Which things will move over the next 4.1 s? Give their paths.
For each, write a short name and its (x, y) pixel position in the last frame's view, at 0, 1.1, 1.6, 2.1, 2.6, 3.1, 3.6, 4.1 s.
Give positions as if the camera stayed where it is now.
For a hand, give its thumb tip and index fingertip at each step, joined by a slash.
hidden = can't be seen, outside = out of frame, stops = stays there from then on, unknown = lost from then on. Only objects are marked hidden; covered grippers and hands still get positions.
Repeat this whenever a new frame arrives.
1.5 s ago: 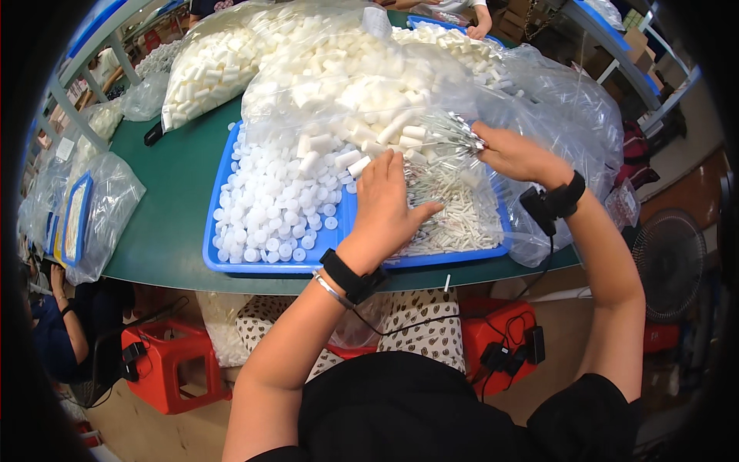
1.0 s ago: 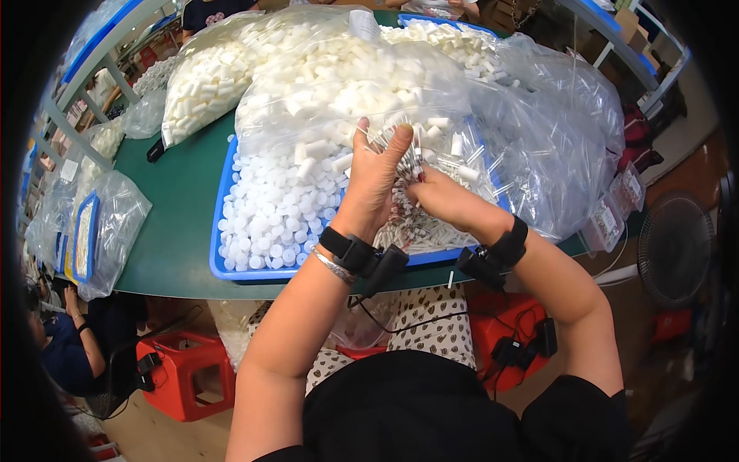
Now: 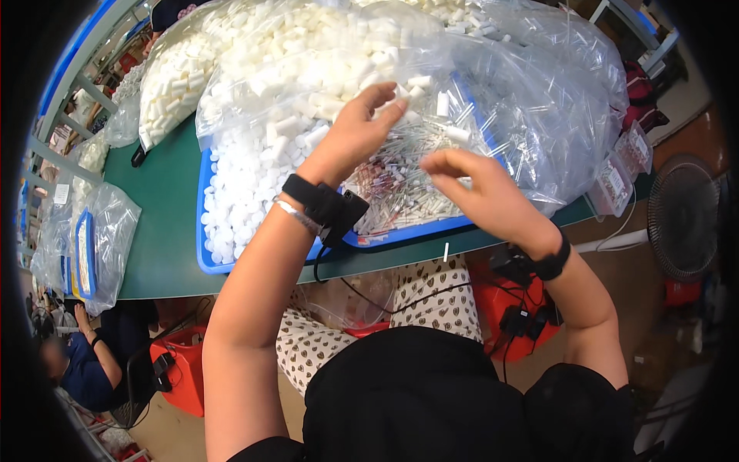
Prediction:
metal pin with white collar: hidden hidden hidden hidden hidden hidden (381, 241) (383, 271)
left hand: (405, 104)/(396, 91) (294, 232)/(290, 217) (293, 198)/(297, 180) (292, 196)/(283, 179) (314, 205)/(305, 180) (297, 200)/(289, 188) (335, 266)/(349, 261) (337, 266)/(360, 255)
right hand: (440, 182)/(428, 173) (396, 168)/(402, 163) (413, 190)/(415, 183) (397, 197)/(397, 188) (403, 202)/(406, 196) (383, 198)/(385, 195) (392, 245)/(386, 234) (396, 274)/(397, 269)

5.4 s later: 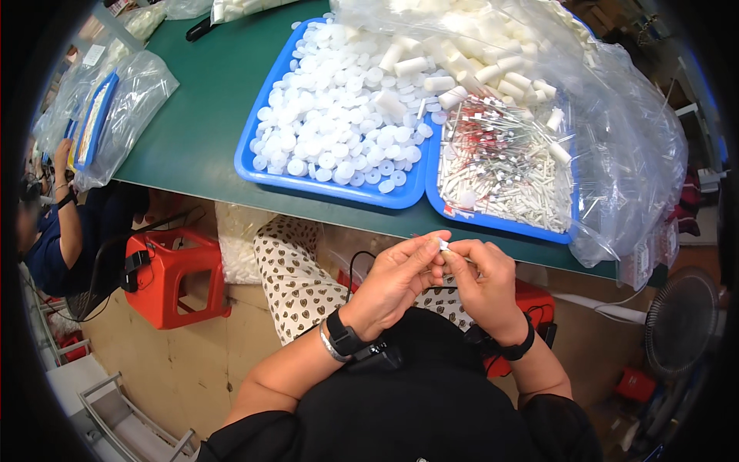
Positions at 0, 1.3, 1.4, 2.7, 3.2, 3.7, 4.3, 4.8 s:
translucent plastic disc: (440, 244) (427, 209) (426, 209) (438, 245) (402, 288) (398, 277) (411, 279) (386, 259)
metal pin with white collar: (445, 247) (444, 215) (444, 215) (446, 258) (406, 299) (403, 288) (413, 286) (421, 283)
thin white sleeve: hidden (482, 227) (482, 227) (457, 270) (412, 309) (409, 299) hidden hidden
white foam cylinder: hidden hidden hidden (463, 247) (420, 291) (417, 283) (416, 292) (406, 272)
left hand: (429, 240)/(448, 237) (417, 206)/(433, 195) (417, 206)/(433, 195) (433, 246)/(448, 233) (400, 283)/(414, 280) (394, 271)/(406, 268) (404, 277)/(416, 269) (397, 259)/(404, 257)
right hand: (450, 254)/(451, 254) (497, 235)/(500, 230) (496, 235)/(499, 230) (470, 256)/(459, 244) (421, 300)/(412, 289) (421, 282)/(408, 281) (426, 285)/(417, 278) (546, 175)/(549, 170)

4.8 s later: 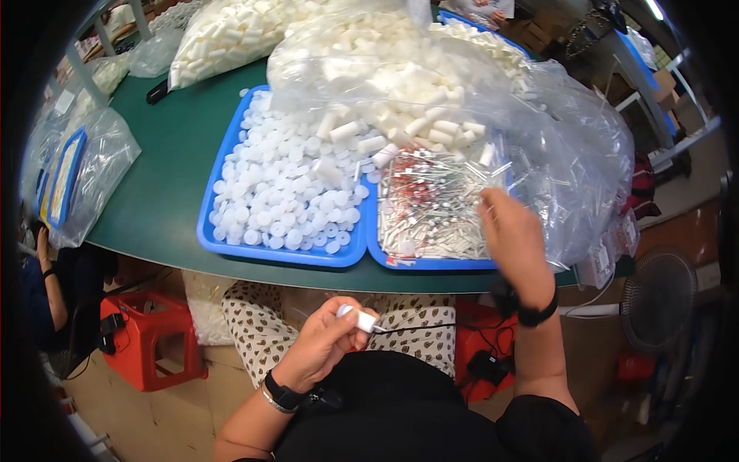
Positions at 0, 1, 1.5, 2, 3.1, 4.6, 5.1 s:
translucent plastic disc: (344, 312) (346, 299) (359, 322) (353, 313) (341, 320) hidden hidden
metal pin with white collar: (379, 329) (389, 303) hidden hidden hidden hidden hidden
white foam cylinder: (364, 321) (371, 302) (371, 321) (367, 314) (349, 323) hidden hidden
clear tube: hidden (402, 303) (383, 322) (378, 316) (356, 325) hidden hidden
translucent plastic disc: hidden hidden hidden hidden hidden (340, 198) (353, 288)
metal pin with white collar: hidden hidden hidden hidden hidden (447, 214) (384, 292)
left hand: (354, 310)/(360, 308) (358, 293)/(365, 292) (380, 323)/(386, 295) (348, 301)/(375, 279) (326, 302)/(357, 296) (348, 214)/(349, 207) (335, 280)/(364, 283)
right hand: (484, 213)/(487, 207) (405, 312)/(402, 291) (377, 329)/(371, 313) (366, 322)/(364, 303) (353, 320)/(350, 330) (444, 224)/(447, 212) (398, 297)/(398, 289)

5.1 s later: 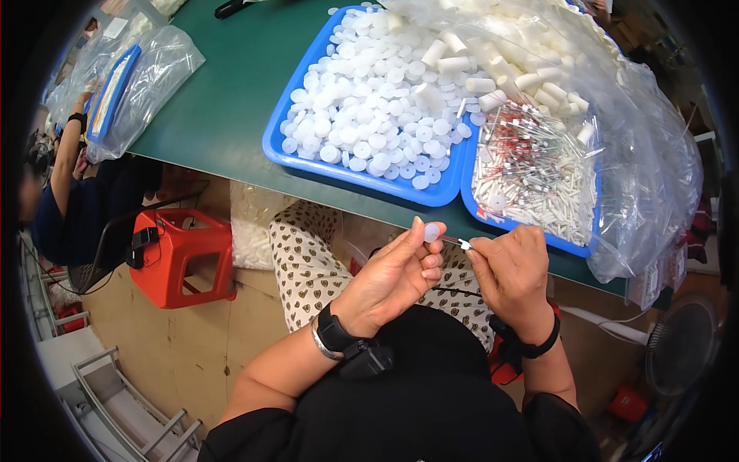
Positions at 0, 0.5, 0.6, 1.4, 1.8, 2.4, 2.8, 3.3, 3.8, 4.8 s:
translucent plastic disc: (431, 232) (434, 235) (433, 236) (451, 252) (454, 252) (456, 248) (445, 230) (439, 220) (451, 234) (439, 220)
metal pin with white collar: (463, 244) (461, 247) (460, 250) (460, 256) (460, 256) (467, 264) (465, 244) (461, 233) (464, 239) (454, 236)
thin white sleeve: hidden hidden hidden hidden hidden hidden (500, 249) (493, 245) (472, 241) (467, 246)
white foam cylinder: hidden hidden hidden hidden hidden hidden hidden (494, 100) (494, 100) (521, 93)
left hand: (413, 219)/(443, 229) (426, 231)/(441, 230) (425, 232)/(441, 230) (441, 250)/(459, 249) (445, 248)/(459, 250) (445, 243)/(458, 244) (436, 228)/(450, 223) (430, 218)/(443, 214) (449, 241)/(458, 217) (428, 220)/(447, 212)
right hand: (475, 253)/(480, 244) (472, 256)/(477, 248) (472, 257)/(478, 252) (468, 262)/(471, 261) (464, 267)/(470, 260) (527, 211)/(528, 213) (510, 255)/(512, 249) (505, 251)/(507, 245) (483, 233)/(473, 252) (520, 118)/(529, 96)

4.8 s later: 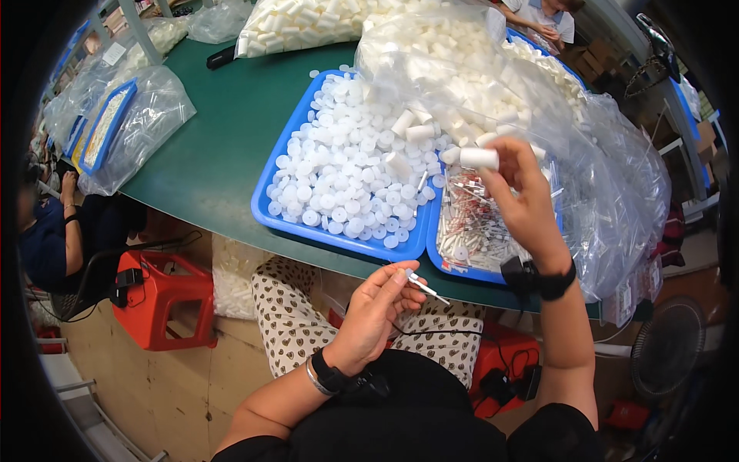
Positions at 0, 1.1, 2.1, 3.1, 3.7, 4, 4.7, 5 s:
translucent plastic disc: (409, 274) (427, 287) (417, 310) (411, 318) (407, 309) (400, 311) (392, 315) (389, 309)
metal pin with white collar: (423, 286) (437, 298) (449, 331) hidden hidden hidden hidden hidden
thin white sleeve: (435, 295) (450, 308) hidden hidden hidden hidden hidden hidden
white foam cylinder: (478, 158) (438, 302) (434, 320) (423, 318) (420, 311) (409, 314) (400, 320) (401, 314)
clear tube: hidden hidden hidden (437, 321) (431, 314) (416, 319) (406, 324) (409, 319)
left hand: (399, 274)/(416, 266) (417, 290)/(429, 280) (430, 311)/(434, 304) (430, 325)/(442, 296) (407, 297)/(433, 279) (392, 297)/(421, 289) (386, 299)/(406, 300) (383, 293)/(410, 290)
right hand: (478, 180)/(486, 159) (443, 315)/(452, 305) (574, 244)/(570, 231) (433, 327)/(431, 308) (421, 318)/(424, 302) (406, 321)/(411, 308) (393, 324)/(399, 312) (395, 319)/(400, 306)

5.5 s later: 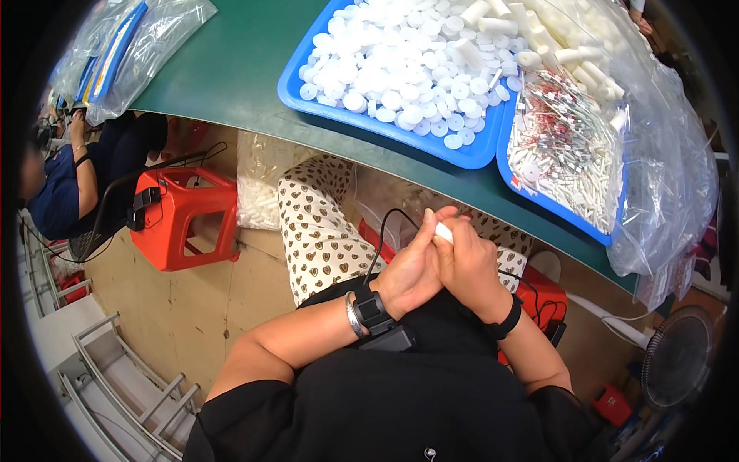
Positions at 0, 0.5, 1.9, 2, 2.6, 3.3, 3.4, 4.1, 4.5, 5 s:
translucent plastic disc: hidden hidden hidden hidden hidden hidden hidden (494, 184) (493, 192) (489, 199)
metal pin with white collar: hidden hidden hidden hidden hidden (577, 157) (577, 159) (541, 182) (542, 189) (531, 208)
left hand: (427, 211)/(458, 209) (423, 212)/(452, 213) (423, 222)/(430, 219) (428, 219)/(434, 214) (470, 112)/(478, 93) (497, 108)/(502, 93) (498, 107)/(502, 92) (479, 170)/(497, 168) (490, 189)/(498, 182) (477, 183)/(494, 183)
right hand: (439, 239)/(445, 223) (447, 229)/(436, 227) (443, 238)/(447, 225) (448, 242)/(450, 231) (518, 106)/(526, 104) (579, 151)/(569, 158) (579, 153)/(567, 160) (540, 179)/(533, 190) (535, 189)/(538, 198) (518, 213)/(528, 201)

